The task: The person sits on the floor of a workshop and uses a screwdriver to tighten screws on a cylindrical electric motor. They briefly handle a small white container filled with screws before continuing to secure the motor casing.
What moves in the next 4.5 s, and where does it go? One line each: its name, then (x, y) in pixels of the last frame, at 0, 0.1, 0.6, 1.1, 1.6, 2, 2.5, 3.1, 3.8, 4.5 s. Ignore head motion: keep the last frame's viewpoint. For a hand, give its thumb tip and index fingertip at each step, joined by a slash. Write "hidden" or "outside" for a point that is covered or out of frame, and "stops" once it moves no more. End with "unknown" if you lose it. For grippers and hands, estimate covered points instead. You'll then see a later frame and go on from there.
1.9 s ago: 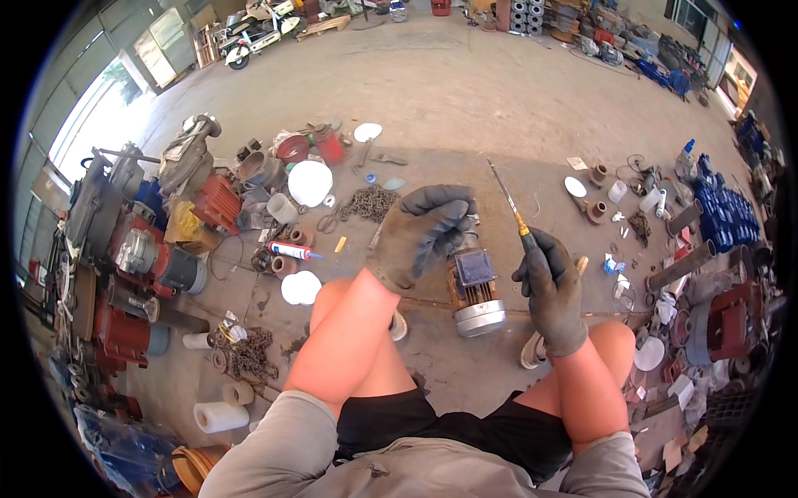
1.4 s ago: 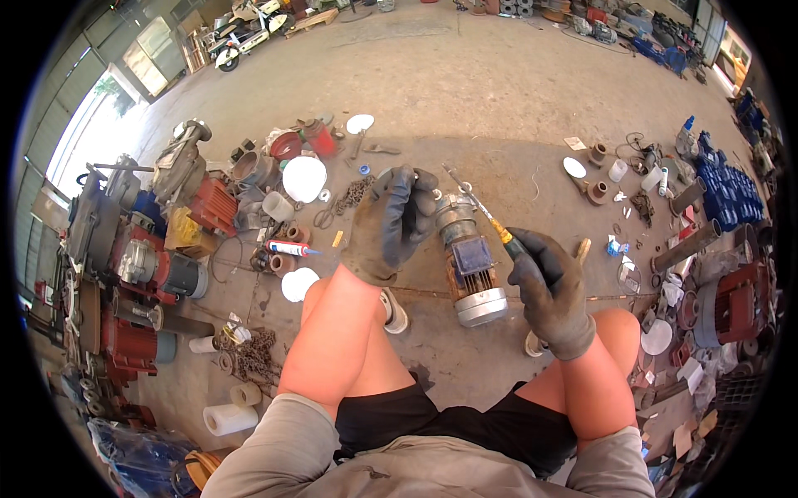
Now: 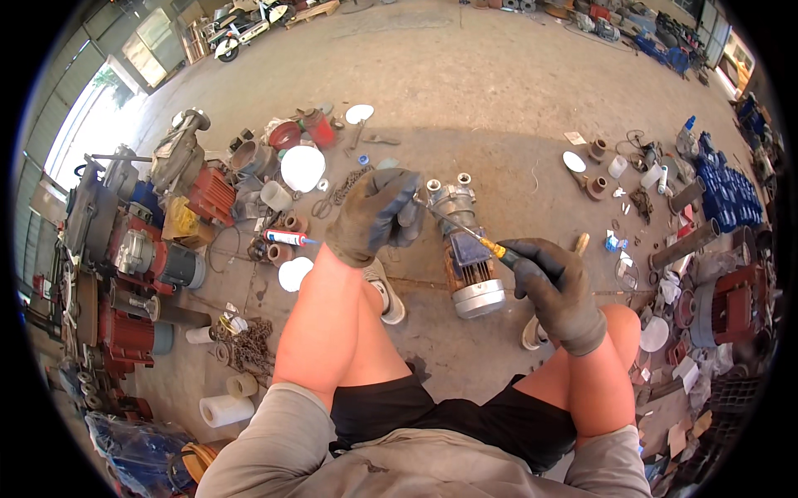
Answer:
screwdriver with yellow and dark handle: (494, 248) (495, 248) (498, 254) (498, 234) (503, 239) (480, 244) (461, 229) (457, 219) (452, 216) (451, 215)
left hand: (411, 171)/(401, 212) (414, 180)/(405, 216) (422, 206)/(417, 223) (440, 174)/(450, 192) (476, 222)/(488, 221) (468, 229)/(475, 228) (465, 229)/(470, 227) (471, 225)/(475, 221) (469, 226)/(472, 220) (471, 215)/(475, 215)
right hand: (517, 268)/(507, 250) (520, 267)/(508, 254) (525, 266)/(508, 257) (520, 250)/(513, 239) (510, 241)/(512, 234) (484, 248)/(487, 241) (465, 234)/(469, 230) (464, 215)/(463, 219) (464, 205)/(457, 201) (457, 207)/(458, 200)

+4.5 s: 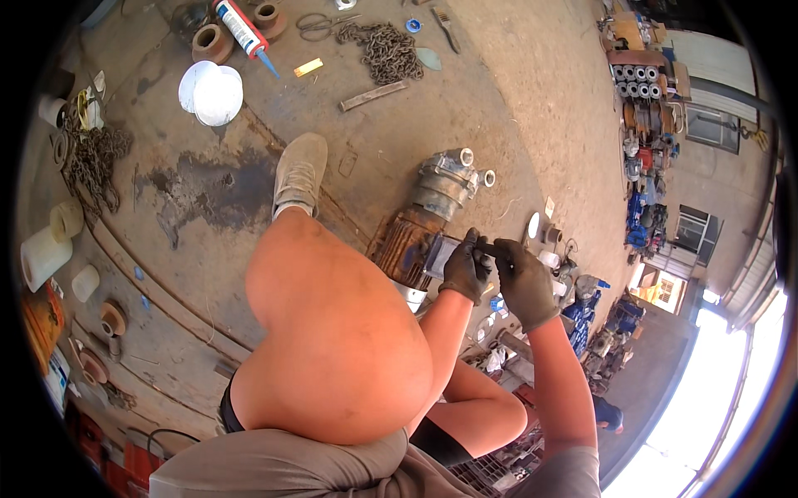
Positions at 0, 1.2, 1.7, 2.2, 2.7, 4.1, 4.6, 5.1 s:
left hand: (473, 232)/(477, 237) (464, 239)/(474, 231) (459, 238)/(468, 236) (460, 235)/(469, 232) (458, 233)/(465, 231) (464, 247)/(465, 236) (459, 235)/(458, 225) (468, 246)/(465, 234)
right hand: (499, 256)/(503, 244) (488, 256)/(489, 245) (486, 262)/(489, 244) (474, 251)/(475, 257) (483, 252)/(489, 245) (461, 245)/(460, 247) (460, 244)/(461, 238) (467, 250)/(469, 247)

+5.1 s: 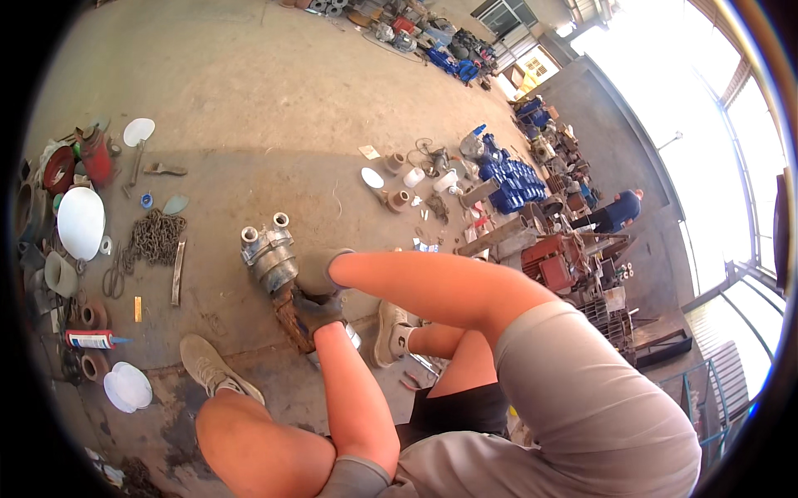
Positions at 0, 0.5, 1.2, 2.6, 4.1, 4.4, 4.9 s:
screwdriver with yellow and dark handle: hidden hidden hidden (297, 278) (449, 215) (457, 216) (527, 188)
left hand: (304, 277)/(299, 269) (298, 283)/(297, 276) (281, 297)/(288, 276) (301, 296)/(313, 282) (307, 322)/(280, 275) (302, 323)/(275, 271) (318, 335)/(302, 308)
right hand: (303, 284)/(305, 278) (300, 284)/(307, 280) (303, 292)/(306, 287) (300, 269)/(308, 266) (468, 225)/(450, 230) (474, 221)/(454, 226) (525, 208)/(515, 200)

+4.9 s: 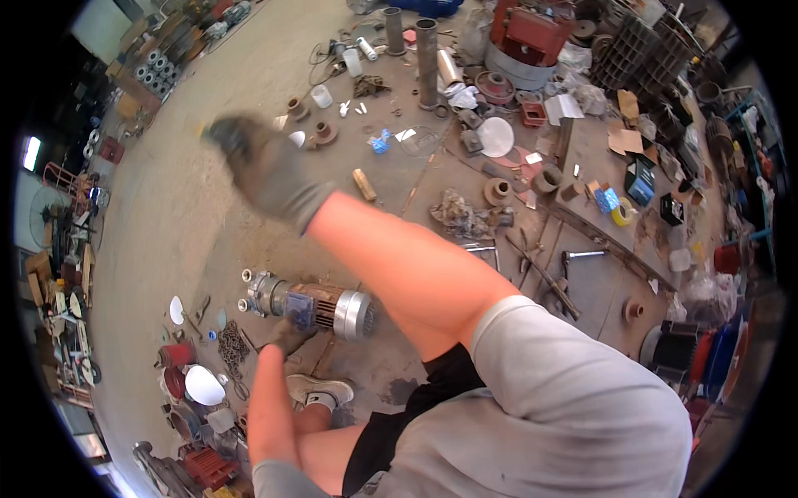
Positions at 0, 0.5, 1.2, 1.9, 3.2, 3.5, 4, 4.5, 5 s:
screwdriver with yellow and dark handle: (206, 131) (525, 339) hidden hidden hidden hidden hidden hidden hidden
left hand: (312, 330)/(296, 314) (259, 373)/(249, 356) (254, 371)/(243, 361) (196, 408)/(204, 396) (173, 439)/(178, 415) (173, 465)/(166, 443) (166, 416)/(173, 402) (303, 327)/(290, 316) (272, 390)/(275, 385)
right hand: (225, 149)/(228, 141) (541, 337)/(545, 340) (508, 272)/(507, 270) (352, 305)/(335, 303) (341, 396)/(342, 390) (342, 397)/(340, 391) (347, 386)/(338, 376) (290, 321)/(282, 327) (246, 369)/(248, 353)

